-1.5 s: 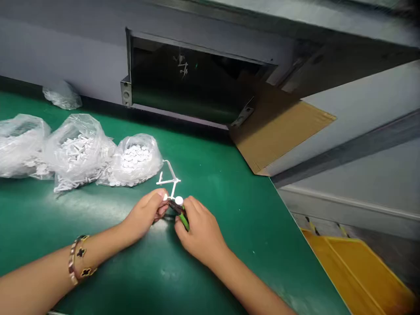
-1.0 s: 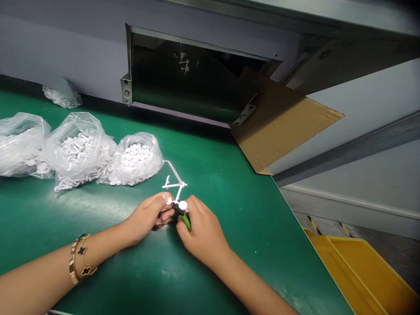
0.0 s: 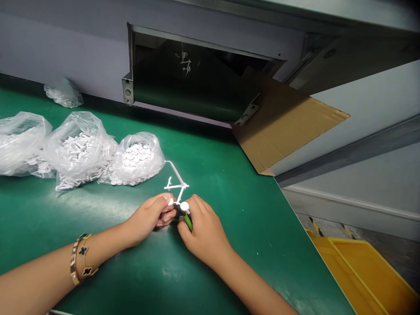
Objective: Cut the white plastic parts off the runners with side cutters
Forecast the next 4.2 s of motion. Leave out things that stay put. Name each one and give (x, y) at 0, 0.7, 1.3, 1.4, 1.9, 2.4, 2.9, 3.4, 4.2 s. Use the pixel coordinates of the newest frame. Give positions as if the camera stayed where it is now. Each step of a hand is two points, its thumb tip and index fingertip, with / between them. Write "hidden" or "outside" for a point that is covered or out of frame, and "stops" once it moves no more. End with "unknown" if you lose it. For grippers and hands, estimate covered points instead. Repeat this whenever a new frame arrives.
green-handled side cutters: (185, 217) (185, 217) (185, 219) (185, 218) (193, 210) (188, 205) (188, 202) (179, 211) (181, 222)
white plastic runner: (180, 186) (180, 186) (184, 193) (182, 194) (182, 199) (204, 188) (174, 170) (168, 183) (172, 232)
handful of small white plastic parts: hidden hidden hidden hidden (156, 196) (153, 190) (154, 186) hidden hidden
left hand: (171, 195)/(164, 211) (171, 195)/(165, 211) (175, 199)/(168, 214) (174, 198)/(167, 213) (160, 185)/(156, 203) (156, 181)/(159, 183) (162, 185)/(163, 191) (164, 183)/(160, 178) (165, 196)/(161, 217)
right hand: (185, 217)/(185, 218) (185, 218)/(184, 218) (188, 216)/(187, 220) (187, 216)/(185, 219) (190, 213)/(195, 220) (194, 207)/(191, 206) (188, 201)/(180, 186) (187, 211)/(180, 210) (178, 224)/(180, 221)

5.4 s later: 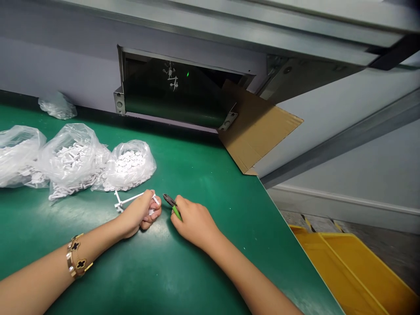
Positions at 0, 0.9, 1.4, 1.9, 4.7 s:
green-handled side cutters: (174, 207) (169, 218) (165, 219) (164, 219) (176, 200)
white plastic runner: (127, 201) (111, 210) (111, 210) (111, 210) hidden
left hand: (156, 192)/(153, 206) (59, 146)/(75, 146) (119, 154)/(120, 137) outside/(8, 117) unknown
right hand: (176, 212)/(177, 212) (171, 218)/(166, 219) (170, 224)/(164, 222) (170, 223)/(165, 222) (173, 202)/(176, 201)

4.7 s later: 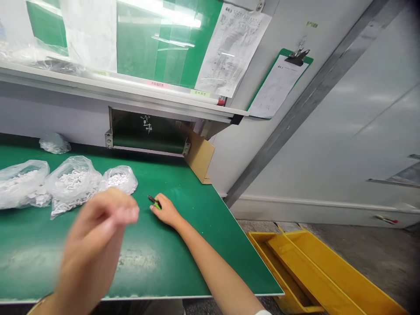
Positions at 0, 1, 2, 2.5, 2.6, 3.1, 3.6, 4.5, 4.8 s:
green-handled side cutters: (156, 203) hidden (168, 200) (148, 213) (149, 213) (152, 216) stops
white plastic runner: (148, 127) (148, 127) (149, 198) (146, 192) (151, 198) stops
right hand: (153, 205)/(155, 204) (144, 135)/(147, 135) (161, 196)/(163, 197) (150, 219)/(150, 213) (150, 219)/(150, 213) (152, 217)/(152, 212) (153, 219)/(152, 213) (155, 220)/(152, 215) (156, 219)/(154, 216)

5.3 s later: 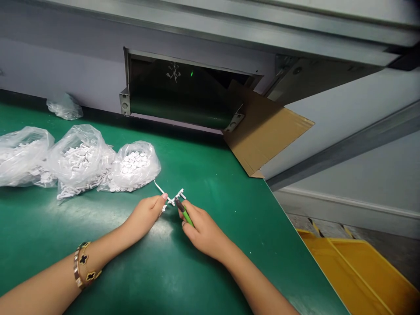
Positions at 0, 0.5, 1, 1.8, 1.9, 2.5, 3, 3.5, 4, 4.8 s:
green-handled side cutters: (185, 214) (187, 222) (187, 221) (184, 202) (200, 196) (203, 208) (181, 228) (181, 225) (179, 225) (176, 220)
white plastic runner: (172, 199) (172, 196) (172, 196) (174, 196) (184, 195) (173, 214) (165, 236) (165, 232) (167, 232) hidden
handful of small white plastic parts: hidden (170, 219) (169, 220) (176, 227) (172, 223) hidden hidden hidden hidden hidden
left hand: (167, 195)/(157, 211) (173, 204)/(167, 223) (174, 205)/(173, 224) (182, 215)/(180, 231) (178, 214)/(179, 226) (166, 195)/(160, 211) (164, 198)/(164, 215) stops
right hand: (183, 221)/(181, 220) (173, 218)/(175, 223) (173, 218)/(173, 221) (181, 201)/(177, 198) (190, 197)/(188, 196) (188, 207)/(184, 207) (175, 226)/(179, 224) (174, 221)/(180, 221) (177, 222)/(180, 223) (179, 223)/(180, 226)

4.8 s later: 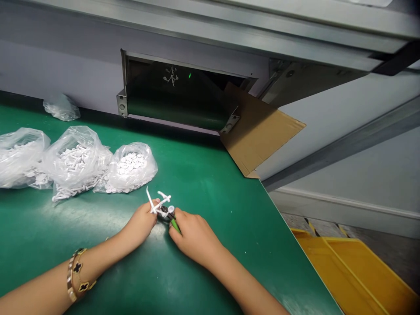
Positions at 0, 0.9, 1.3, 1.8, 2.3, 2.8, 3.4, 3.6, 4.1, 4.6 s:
green-handled side cutters: (173, 221) (189, 213) (174, 199) (168, 198) (182, 200) (179, 222) (205, 216) (202, 209) (165, 218) (165, 224)
white plastic runner: hidden (166, 175) (166, 175) (161, 174) (175, 174) (153, 193) (167, 221) (174, 212) (160, 191) (166, 197)
handful of small white plastic parts: hidden (171, 221) (156, 209) (145, 199) (141, 199) hidden hidden hidden hidden hidden
right hand: (176, 224)/(177, 227) (172, 212)/(174, 217) (179, 200)/(168, 185) (175, 201)/(162, 181) (179, 200)/(169, 189) (168, 220)/(159, 214) (194, 216)/(192, 223) (191, 205)/(188, 208) (163, 229)/(169, 223) (163, 227)/(168, 221)

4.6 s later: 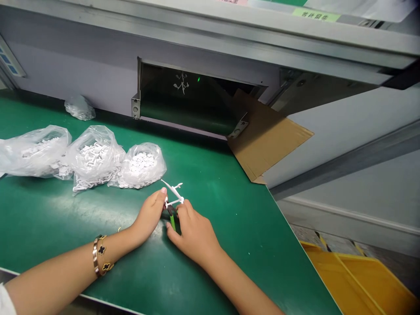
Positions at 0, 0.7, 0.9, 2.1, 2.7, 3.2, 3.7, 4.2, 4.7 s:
green-handled side cutters: (173, 219) (179, 219) (182, 219) (173, 223) (174, 224) (174, 222) (177, 227) (177, 224) (245, 254)
white plastic runner: (175, 194) (180, 190) (181, 192) (172, 192) (172, 192) (172, 192) (172, 192) outside hidden
left hand: (165, 188)/(164, 203) (171, 189)/(166, 208) (173, 191)/(165, 209) unknown
right hand: (171, 222)/(175, 216) (179, 223)/(179, 218) (183, 221)/(183, 220) (181, 231)/(178, 226) (182, 231)/(177, 227) (181, 230)/(177, 226) (184, 234)/(181, 232) (183, 230)/(178, 229) (236, 263)/(234, 252)

